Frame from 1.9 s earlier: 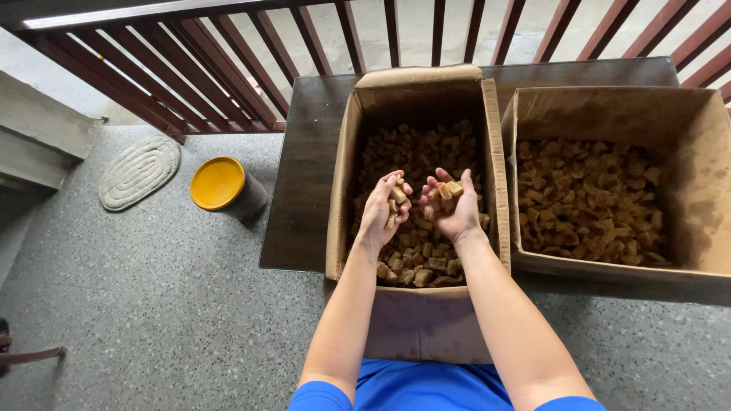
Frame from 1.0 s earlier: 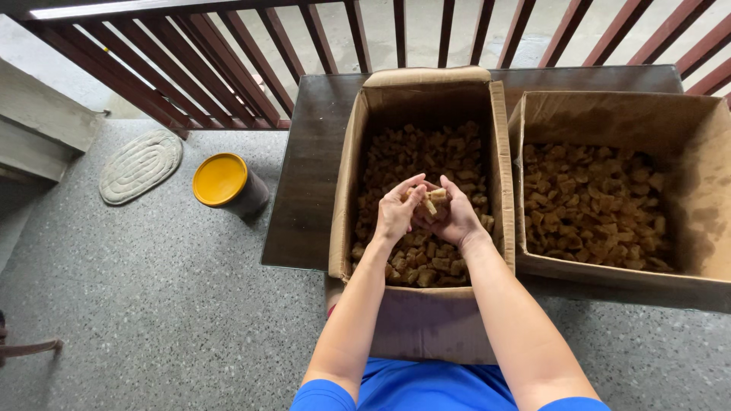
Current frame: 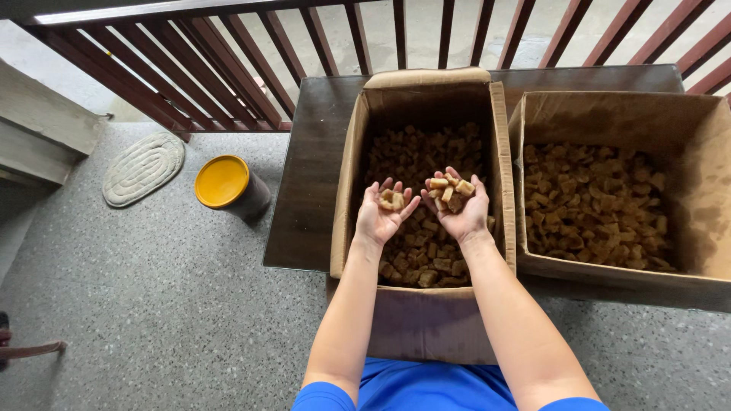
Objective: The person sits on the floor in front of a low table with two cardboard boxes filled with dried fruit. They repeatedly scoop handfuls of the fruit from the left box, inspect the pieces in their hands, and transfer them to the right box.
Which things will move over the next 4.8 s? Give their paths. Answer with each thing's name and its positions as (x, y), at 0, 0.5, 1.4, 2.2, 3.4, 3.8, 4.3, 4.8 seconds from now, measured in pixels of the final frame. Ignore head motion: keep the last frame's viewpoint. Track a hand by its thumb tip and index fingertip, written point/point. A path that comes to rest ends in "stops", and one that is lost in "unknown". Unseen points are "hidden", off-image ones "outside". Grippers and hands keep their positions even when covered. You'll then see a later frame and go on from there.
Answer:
handful of dried fruit pieces: (391, 200) (403, 195) (413, 192) hidden (391, 217) (398, 207) (410, 172) (403, 191)
left hand: (376, 185)/(390, 182) (401, 187)/(399, 176) (403, 178)/(421, 176) (430, 167)/(425, 165) (389, 200)/(397, 200) (390, 186)/(402, 186) (419, 170)/(421, 163) (400, 177)/(405, 179)
right hand: (474, 176)/(449, 169) (474, 179)/(446, 172) (479, 174)/(448, 165) (469, 173)/(439, 166) (482, 170)/(454, 168) (461, 173)/(442, 166) stops

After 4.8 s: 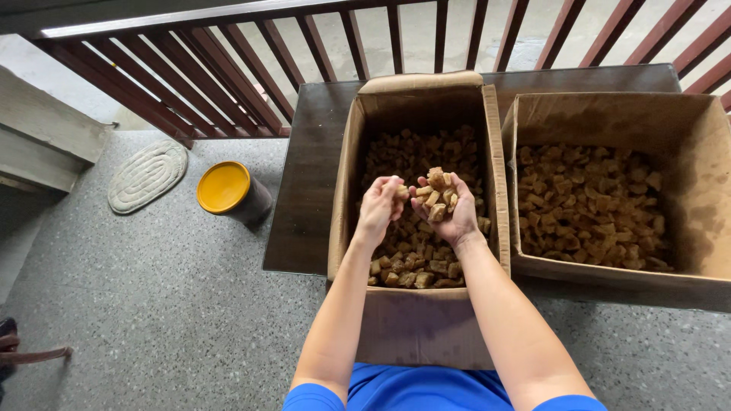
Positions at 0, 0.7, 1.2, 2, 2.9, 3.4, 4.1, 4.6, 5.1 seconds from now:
handful of dried fruit pieces: (437, 194) (431, 198) (475, 190) hidden hidden hidden hidden hidden hidden
handful of dried fruit pieces: (400, 192) (406, 190) (406, 181) (409, 180) (414, 188) (418, 189) (418, 191) (417, 193) (454, 199)
left hand: (396, 178)/(402, 180) (420, 190)/(415, 176) (396, 182)/(409, 178) (400, 182)/(410, 177) (402, 184)/(419, 185) (422, 197)/(417, 175) (416, 193)/(414, 184) (406, 186)/(415, 187) (414, 193)/(410, 183)
right hand: (455, 174)/(431, 170) (440, 176)/(420, 175) (492, 169)/(481, 161) (633, 137)/(627, 134) (432, 183)/(421, 182) (431, 184)/(425, 184) (428, 185)/(416, 191) (430, 187)/(416, 182) (468, 172)/(452, 177)

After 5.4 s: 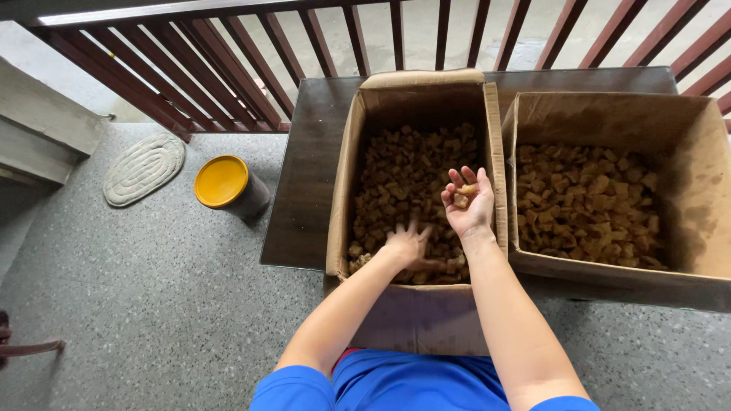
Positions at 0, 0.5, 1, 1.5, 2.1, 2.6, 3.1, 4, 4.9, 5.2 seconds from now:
handful of dried fruit pieces: hidden hidden (396, 200) (434, 197) (439, 192) (440, 192) (442, 190) (445, 188) stops
left hand: (442, 269)/(429, 224) (420, 270)/(419, 249) (385, 181)/(400, 174) (427, 175)/(428, 162) (415, 175)/(420, 168) (383, 178)/(392, 173) (410, 177)/(415, 178) (401, 177)/(404, 172) (392, 185)/(391, 172) (422, 184)/(423, 174)
right hand: (483, 170)/(465, 171) (484, 165)/(449, 159) (461, 183)/(448, 161) (455, 169)/(426, 174) (464, 172)/(432, 173) (463, 172)/(434, 171) (467, 175)/(441, 171) (464, 174)/(443, 167) (472, 170)/(447, 166) (474, 171)/(447, 166)

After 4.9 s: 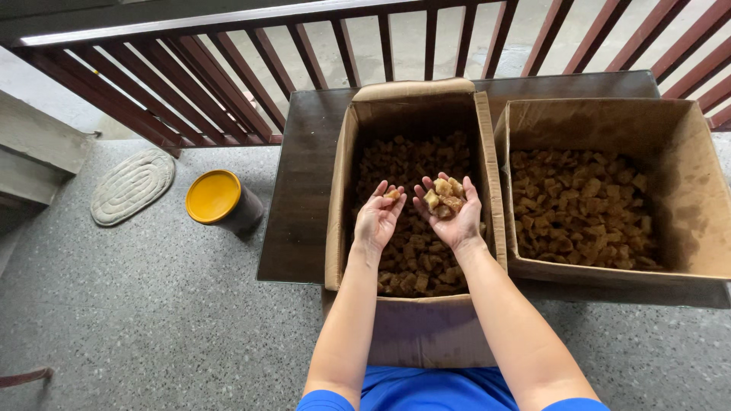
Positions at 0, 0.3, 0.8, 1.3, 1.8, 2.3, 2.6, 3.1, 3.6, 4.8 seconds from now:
handful of dried fruit pieces: hidden hidden hidden hidden hidden hidden (406, 222) (393, 195) (402, 206) (384, 206)
left hand: (388, 195)/(386, 182) (418, 194)/(419, 184) (400, 186)/(400, 181) (400, 186)/(400, 176) (454, 279)/(444, 238) (426, 267)/(431, 249) (411, 228)/(414, 210) (389, 185)/(403, 177) (415, 201)/(413, 183) (374, 187)/(384, 181)

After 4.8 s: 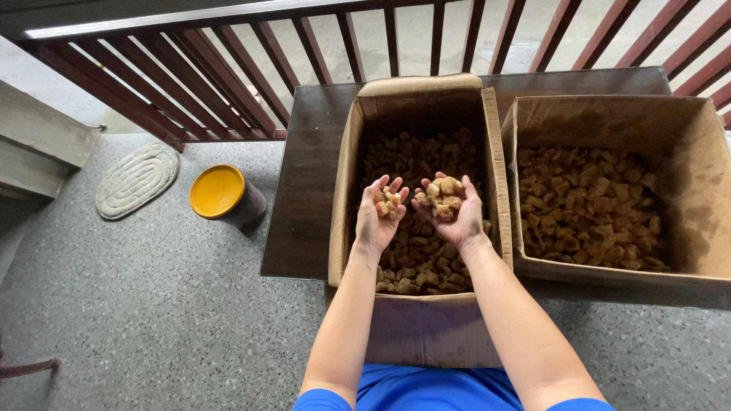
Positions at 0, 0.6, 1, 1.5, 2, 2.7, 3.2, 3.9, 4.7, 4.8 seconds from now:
handful of dried fruit pieces: (387, 202) (396, 201) (383, 201) (404, 202) hidden hidden (386, 209) hidden hidden (385, 209)
left hand: (378, 183)/(387, 177) (402, 189)/(404, 178) (369, 185)/(380, 177) (413, 193)/(412, 180) (399, 186)/(403, 182) (421, 198)/(423, 188) (372, 194)/(377, 193) (409, 190)/(405, 175) (402, 195)/(402, 182) (386, 196)/(381, 175)
right hand: (466, 178)/(438, 174) (460, 179)/(433, 177) (469, 177)/(442, 175) (461, 177)/(431, 177) (457, 178)/(429, 177) (454, 183)/(424, 179) (466, 179)/(438, 172) (464, 178)/(432, 174) (469, 173)/(437, 170) (470, 174)/(439, 170)

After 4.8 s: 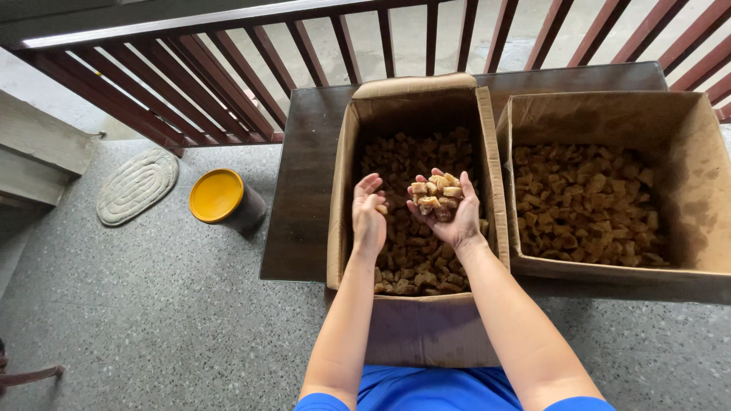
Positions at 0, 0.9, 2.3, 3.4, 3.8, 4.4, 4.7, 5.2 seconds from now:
left hand: (382, 196)/(377, 175) (418, 184)/(419, 172) (398, 189)/(375, 172) (401, 188)/(416, 193) (410, 185)/(423, 190) (399, 180)/(406, 179) (369, 177)/(398, 178) (408, 186)/(410, 174)
right hand: (465, 172)/(435, 169) (460, 173)/(431, 169) (460, 185)/(459, 183) (447, 183)/(442, 183) (445, 177)/(420, 183) (449, 177)/(419, 184) (459, 174)/(428, 179) (452, 177)/(420, 181)

